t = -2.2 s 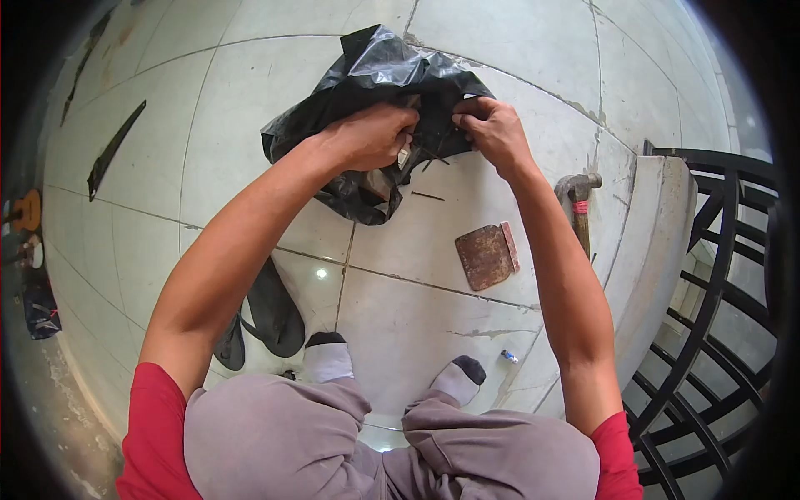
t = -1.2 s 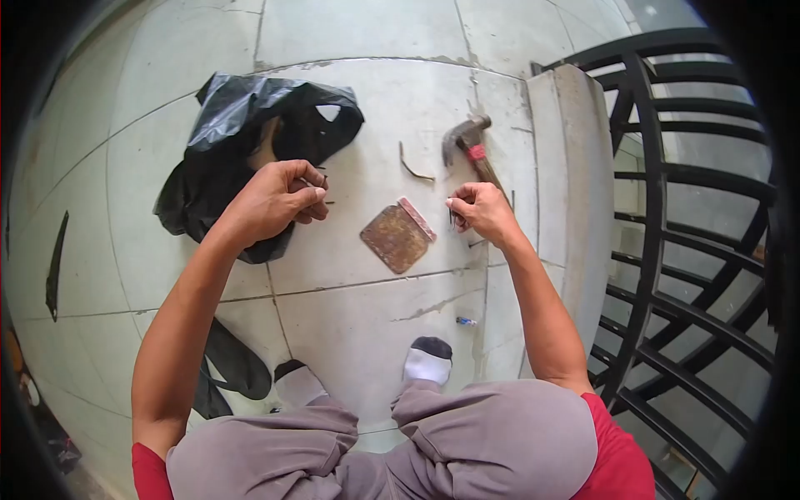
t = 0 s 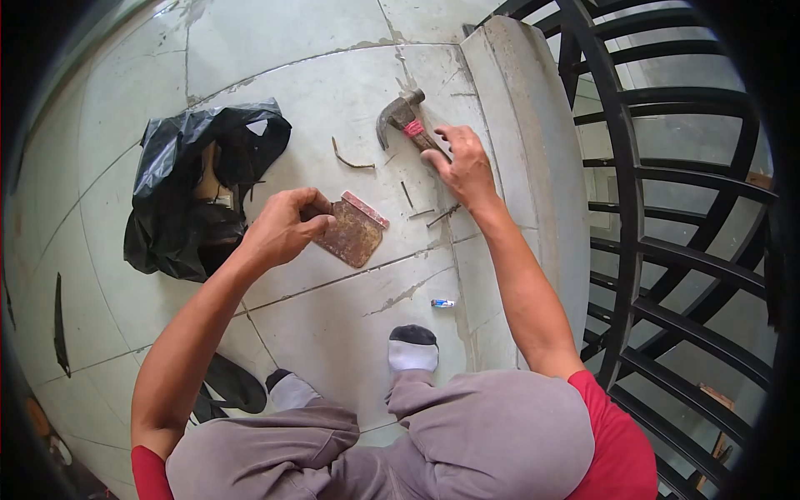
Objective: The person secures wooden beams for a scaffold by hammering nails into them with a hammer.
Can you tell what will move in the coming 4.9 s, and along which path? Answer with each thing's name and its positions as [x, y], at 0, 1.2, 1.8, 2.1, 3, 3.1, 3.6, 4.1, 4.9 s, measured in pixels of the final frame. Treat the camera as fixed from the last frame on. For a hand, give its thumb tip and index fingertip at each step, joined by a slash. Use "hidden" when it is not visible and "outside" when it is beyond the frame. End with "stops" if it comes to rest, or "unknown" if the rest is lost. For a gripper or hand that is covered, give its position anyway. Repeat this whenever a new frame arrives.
long steel nail: [421, 214] [419, 212] [382, 224] [369, 241] hidden hidden hidden hidden hidden
left hand: [327, 220]/[324, 217] [327, 228]/[322, 226] [354, 228]/[367, 219] [353, 244]/[359, 237] unknown
right hand: [428, 152]/[440, 129] [430, 211]/[431, 203] [392, 223]/[400, 213] [380, 233]/[386, 218] unknown

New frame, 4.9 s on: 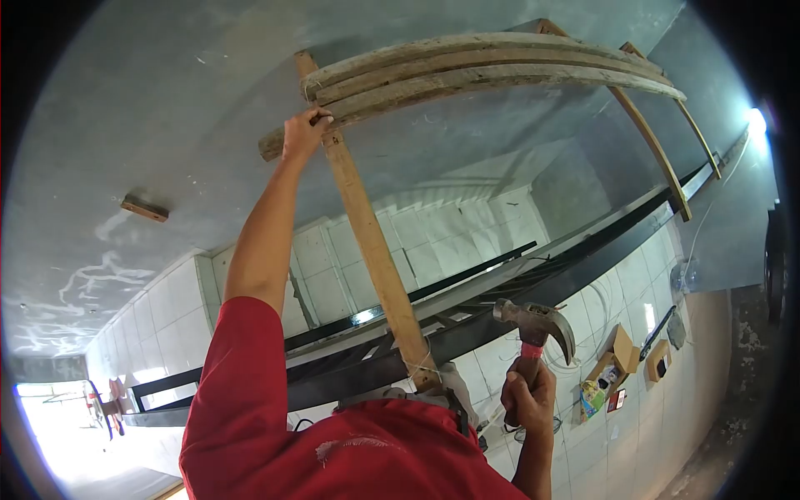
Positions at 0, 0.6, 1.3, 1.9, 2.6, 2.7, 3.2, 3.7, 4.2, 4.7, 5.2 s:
claw hammer with pink band: [531, 350] [537, 321] [514, 303] [508, 294] [477, 187] [460, 153] [330, 81] [329, 90] [333, 81] [379, 60] [353, 72]
left hand: [330, 119]/[327, 112] [331, 123]/[326, 117] [319, 110]/[315, 111] [320, 107]/[319, 111] [318, 110]/[318, 108] [317, 110]/[318, 108] [320, 114]/[318, 113] [321, 115]/[317, 114] [323, 116]/[321, 116] [290, 115]/[286, 128] [295, 122]/[294, 133]
right hand: [510, 374]/[513, 377] [521, 341]/[523, 342] [499, 327]/[503, 329] [495, 322]/[499, 322] [481, 217]/[477, 218] [469, 179]/[473, 183] [345, 91]/[359, 88] [339, 98]/[353, 93] [348, 94]/[364, 91] [382, 72]/[396, 80] [365, 85]/[379, 88]

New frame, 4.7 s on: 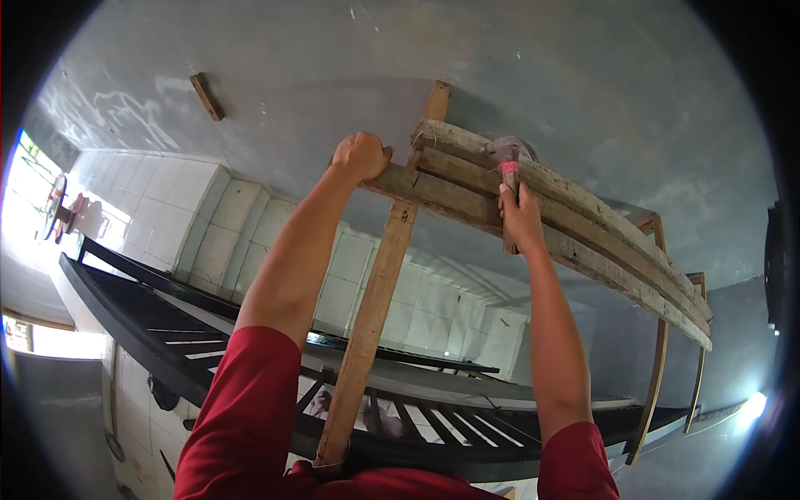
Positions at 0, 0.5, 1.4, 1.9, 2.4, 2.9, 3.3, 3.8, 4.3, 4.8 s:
claw hammer with pink band: [509, 172] [481, 177] [468, 143] [451, 170] [443, 182] [450, 181] [485, 136] [462, 161] [449, 178] [453, 176]
right hand: [501, 185]/[506, 201] [479, 199]/[488, 210] [459, 173]/[477, 185] [455, 191]/[471, 199] [453, 193]/[470, 200] [451, 200]/[469, 199] [471, 160]/[487, 166] [459, 182]/[475, 181] [454, 189]/[471, 191] [450, 196]/[467, 191]

